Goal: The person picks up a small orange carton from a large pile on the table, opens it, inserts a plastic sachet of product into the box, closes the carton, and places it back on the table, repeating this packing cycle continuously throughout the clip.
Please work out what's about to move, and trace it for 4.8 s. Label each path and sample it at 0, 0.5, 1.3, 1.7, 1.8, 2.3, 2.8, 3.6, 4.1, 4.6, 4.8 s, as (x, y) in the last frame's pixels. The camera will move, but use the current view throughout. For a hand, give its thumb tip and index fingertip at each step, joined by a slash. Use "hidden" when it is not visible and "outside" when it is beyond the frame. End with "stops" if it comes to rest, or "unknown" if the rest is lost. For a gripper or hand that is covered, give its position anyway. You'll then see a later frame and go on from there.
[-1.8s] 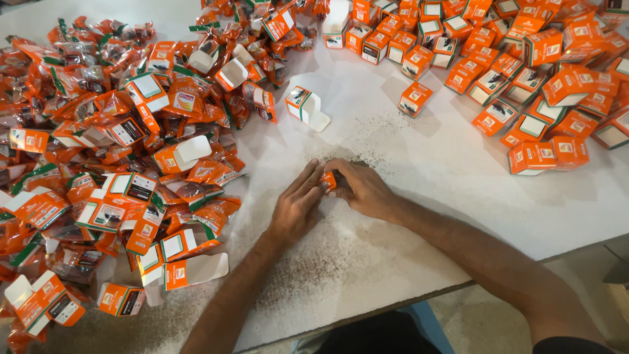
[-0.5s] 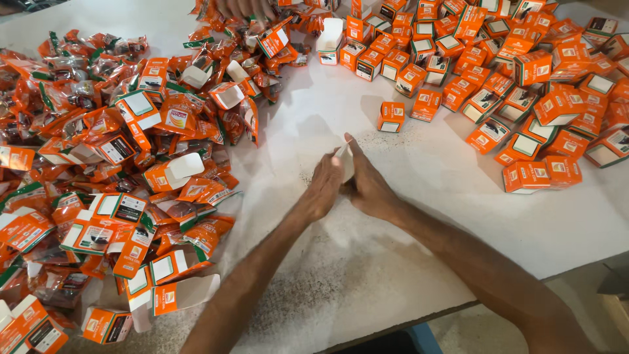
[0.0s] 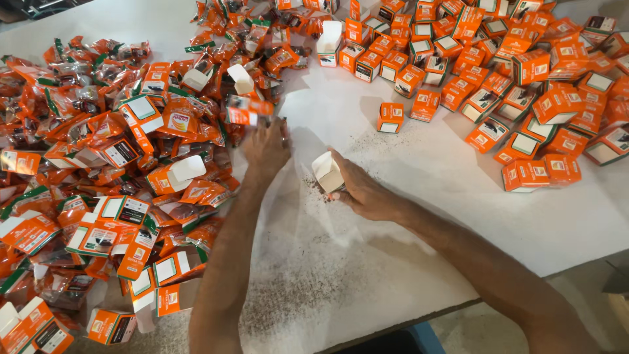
small orange carton: (328, 173) (322, 190) (320, 190) (318, 189) (317, 189) (319, 188) (322, 192) (319, 199) (378, 123) stops
small orange carton: (248, 110) (260, 126) (260, 126) (260, 126) (260, 126) (260, 126) (260, 126) (260, 126) (267, 117) (273, 125) (333, 165)
orange and green plastic sachet: (282, 133) (278, 177) (324, 189) (322, 193) (317, 187) (318, 185) hidden hidden hidden hidden hidden
left hand: (287, 140)/(278, 126) (277, 184)/(270, 171) (317, 187)/(313, 176) (311, 181)/(310, 182) (314, 184)/(311, 184) (309, 181)/(310, 180) (318, 199)/(319, 188) (312, 206)/(319, 194) (274, 132)/(276, 112) (279, 135)/(268, 110) (318, 157)/(315, 149)
right hand: (330, 197)/(334, 149) (326, 210)/(325, 183) (325, 213)/(322, 184) (328, 209)/(324, 176) (330, 208)/(320, 179) (328, 208)/(327, 189) (329, 207)/(333, 177) (326, 218)/(322, 178) (343, 172)/(356, 130) (334, 184)/(345, 136) (332, 190)/(344, 143)

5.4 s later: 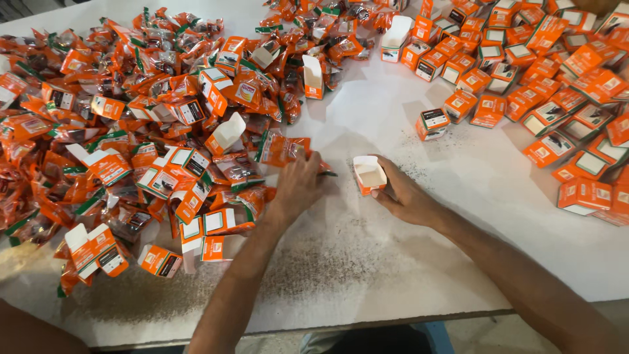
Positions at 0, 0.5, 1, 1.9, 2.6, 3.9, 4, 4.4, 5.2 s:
small orange carton: (370, 175) (383, 180) (376, 173) (374, 177) (403, 181) (502, 112) stops
small orange carton: hidden hidden hidden (384, 113) (384, 113) (346, 181) (348, 181) (351, 178) (351, 176)
orange and green plastic sachet: (320, 169) (369, 173) (372, 180) hidden hidden hidden hidden hidden hidden
orange and green plastic sachet: (283, 149) (287, 151) (287, 151) (287, 151) (287, 151) (293, 149) (296, 147) (328, 167) (348, 180)
left hand: (321, 177)/(316, 154) (364, 184)/(364, 168) (364, 175)/(363, 167) (363, 170)/(356, 175) (366, 188)/(365, 182) (291, 171)/(292, 143) (297, 167)/(298, 140) (328, 181)/(320, 164) (351, 178)/(337, 163)
right hand: (372, 194)/(371, 156) (370, 199)/(371, 172) (367, 201)/(369, 165) (368, 198)/(367, 171) (365, 195)/(378, 174) (354, 202)/(355, 169) stops

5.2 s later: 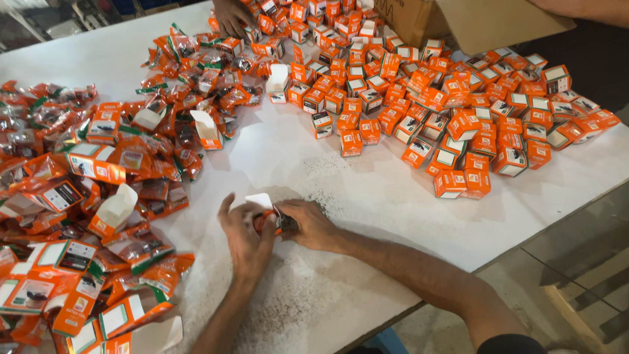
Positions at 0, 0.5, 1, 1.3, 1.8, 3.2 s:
small orange carton: (267, 216) (265, 218) (270, 221) (279, 221) (279, 222) (356, 143)
small orange carton: hidden hidden hidden hidden (214, 228) (268, 226)
orange and green plastic sachet: (167, 272) (167, 272) (167, 272) (167, 272) (167, 272) (202, 238)
left hand: (268, 218)/(251, 207) (265, 219)/(268, 214) (261, 219)/(261, 211) (273, 233)/(271, 219) (271, 242)/(271, 235) (216, 248)/(218, 235)
right hand: (276, 242)/(270, 211) (277, 238)/(268, 213) (275, 241)/(274, 222) (278, 236)/(284, 210) (278, 241)/(275, 207) (274, 246)/(269, 214)

